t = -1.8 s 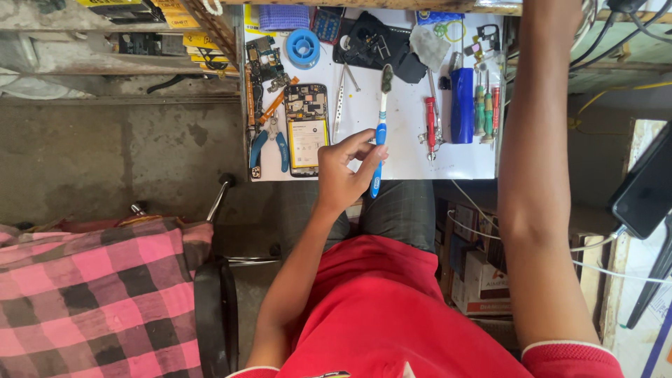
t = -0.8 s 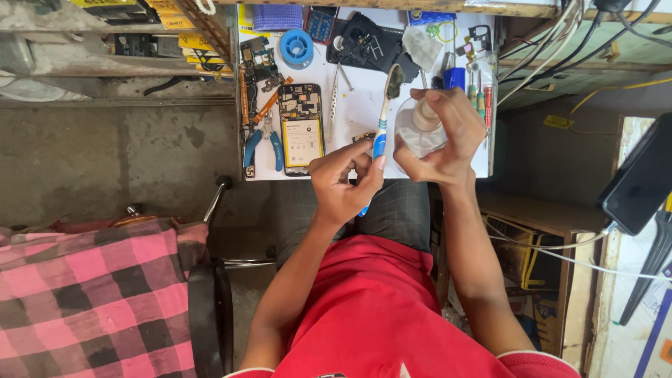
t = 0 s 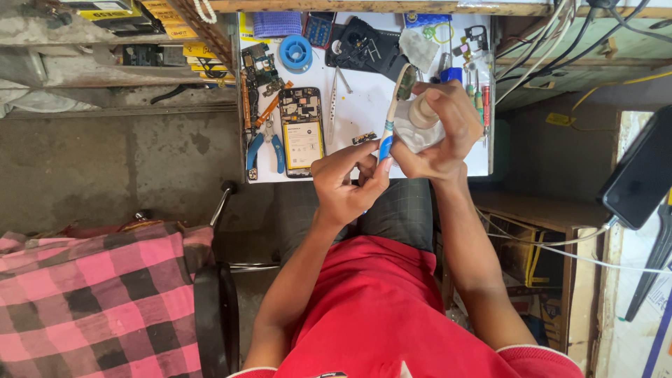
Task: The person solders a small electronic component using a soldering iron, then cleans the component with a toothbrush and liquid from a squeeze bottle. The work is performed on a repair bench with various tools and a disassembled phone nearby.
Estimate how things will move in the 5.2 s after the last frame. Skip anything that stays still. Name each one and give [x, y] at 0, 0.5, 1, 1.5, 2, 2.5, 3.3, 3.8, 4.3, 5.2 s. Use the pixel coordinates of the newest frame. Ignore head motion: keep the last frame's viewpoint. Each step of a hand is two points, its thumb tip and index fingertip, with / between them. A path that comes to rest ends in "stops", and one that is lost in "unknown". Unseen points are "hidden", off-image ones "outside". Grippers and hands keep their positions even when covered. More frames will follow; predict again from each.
blue and white toothbrush: [386, 139] [384, 136] [384, 136] [383, 132] [384, 134] [383, 133] [379, 135] [368, 132] [366, 131] [411, 151]
clear plastic bottle: [419, 123] [420, 121] [420, 119] [420, 115] [422, 113] [420, 111] [428, 101] hidden hidden hidden
left hand: [387, 160]/[378, 140] [385, 158]/[376, 138] [385, 158]/[376, 137] [384, 155]/[375, 133] [384, 156]/[375, 134] [384, 154]/[376, 132] [381, 153]/[372, 134] [371, 148]/[362, 134] [370, 147]/[364, 133] [358, 149]/[354, 134]
right hand: [398, 126]/[434, 93] [399, 120]/[436, 87] [400, 118]/[439, 85] [399, 116]/[440, 82] [401, 113]/[445, 77] [400, 116]/[440, 75] [409, 107]/[467, 60] unknown

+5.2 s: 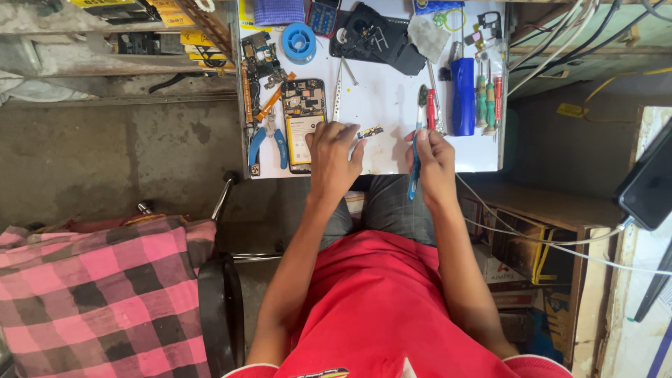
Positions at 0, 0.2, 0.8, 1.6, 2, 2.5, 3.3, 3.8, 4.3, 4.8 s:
blue and white toothbrush: [417, 144] [413, 156] [402, 166] [395, 162] stops
right hand: [421, 130]/[405, 140] [419, 143]/[401, 150] [398, 172]/[402, 154] [398, 172]/[397, 151] [394, 172]/[393, 152] stops

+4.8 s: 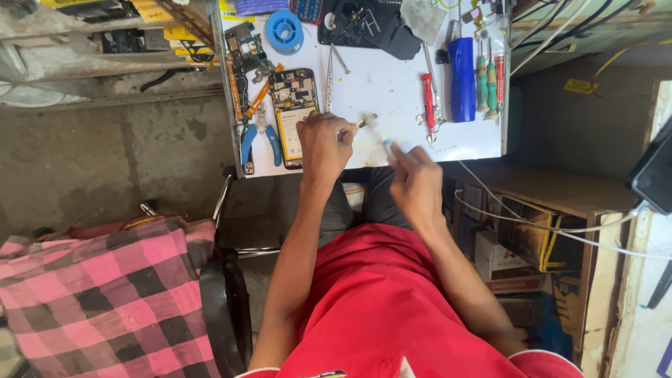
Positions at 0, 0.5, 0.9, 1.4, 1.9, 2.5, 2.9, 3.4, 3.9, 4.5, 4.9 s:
blue and white toothbrush: [392, 151] [389, 159] [394, 154] [391, 142] [385, 154] [413, 138] [409, 147] [406, 150] [404, 157] [398, 157] [392, 155]
left hand: [351, 128]/[355, 129] [351, 128]/[355, 130] [352, 126]/[356, 127] [349, 126]/[354, 128] [350, 125]/[354, 127] [356, 124]/[356, 122] [363, 124]/[352, 119] [359, 123]/[355, 122] [359, 128]/[364, 116] [366, 130]/[360, 125] [366, 130]/[361, 126]
right hand: [398, 163]/[392, 144] [397, 166]/[392, 147] [400, 164]/[394, 143] [397, 161]/[392, 137] [397, 166]/[390, 140] [408, 150]/[409, 133] [408, 155]/[407, 141] [405, 157]/[402, 143] [403, 163]/[400, 149] [396, 166]/[400, 150] [389, 165]/[392, 148]

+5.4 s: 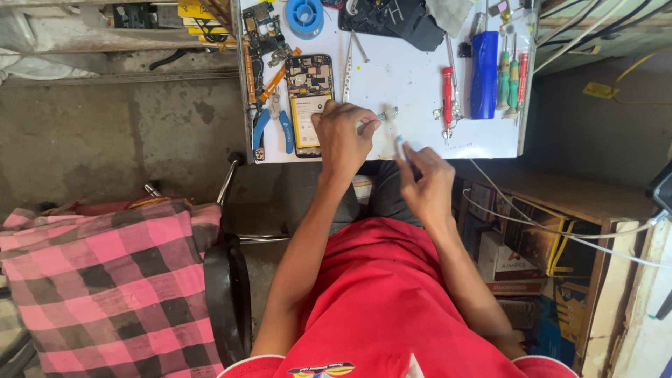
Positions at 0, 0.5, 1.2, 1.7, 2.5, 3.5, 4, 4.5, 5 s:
blue and white toothbrush: [402, 148] [428, 144] [417, 156] [407, 155] [402, 158] [394, 155] [404, 147] [391, 155] [403, 146]
left hand: [379, 121]/[375, 118] [377, 120]/[372, 119] [374, 123]/[373, 112] [374, 122]/[372, 116] [373, 123]/[371, 119] [372, 121]/[371, 118] [371, 121]/[369, 118] [368, 121]/[370, 116] [365, 122]/[370, 119]
right hand: [402, 159]/[406, 142] [424, 156]/[426, 143] [413, 163]/[415, 149] [405, 164]/[409, 147] [403, 166]/[407, 147] [398, 164]/[397, 146] stops

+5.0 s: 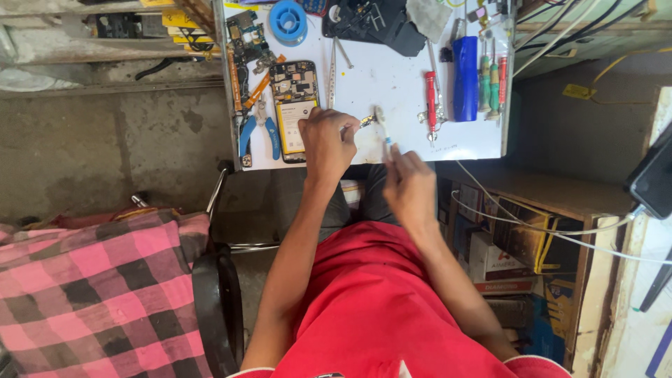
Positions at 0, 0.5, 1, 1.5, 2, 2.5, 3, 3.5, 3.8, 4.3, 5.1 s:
blue and white toothbrush: [391, 150] [391, 151] [381, 162] [385, 150] [386, 151] [381, 158] [385, 146] [380, 159] [383, 156] [376, 160] [385, 154]

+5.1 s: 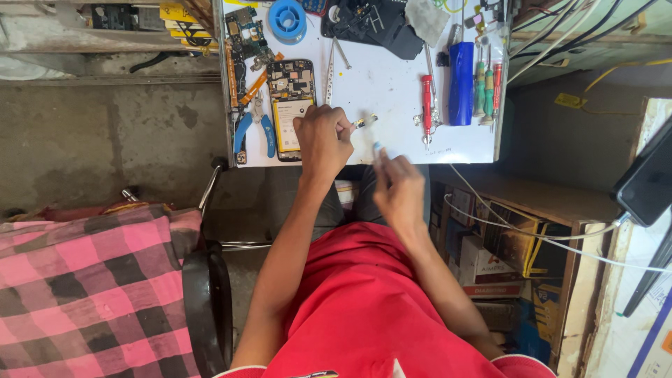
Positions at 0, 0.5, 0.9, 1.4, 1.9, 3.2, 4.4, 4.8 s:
blue and white toothbrush: [380, 155] [386, 153] [374, 161] [384, 158] [375, 150] [417, 159] [393, 161] [386, 156]
right hand: [380, 168]/[380, 151] [382, 167]/[383, 151] [378, 170]/[381, 153] [384, 167]/[388, 149] [377, 166]/[378, 149] [413, 165]/[415, 154] [393, 170]/[397, 154] [381, 168]/[386, 151]

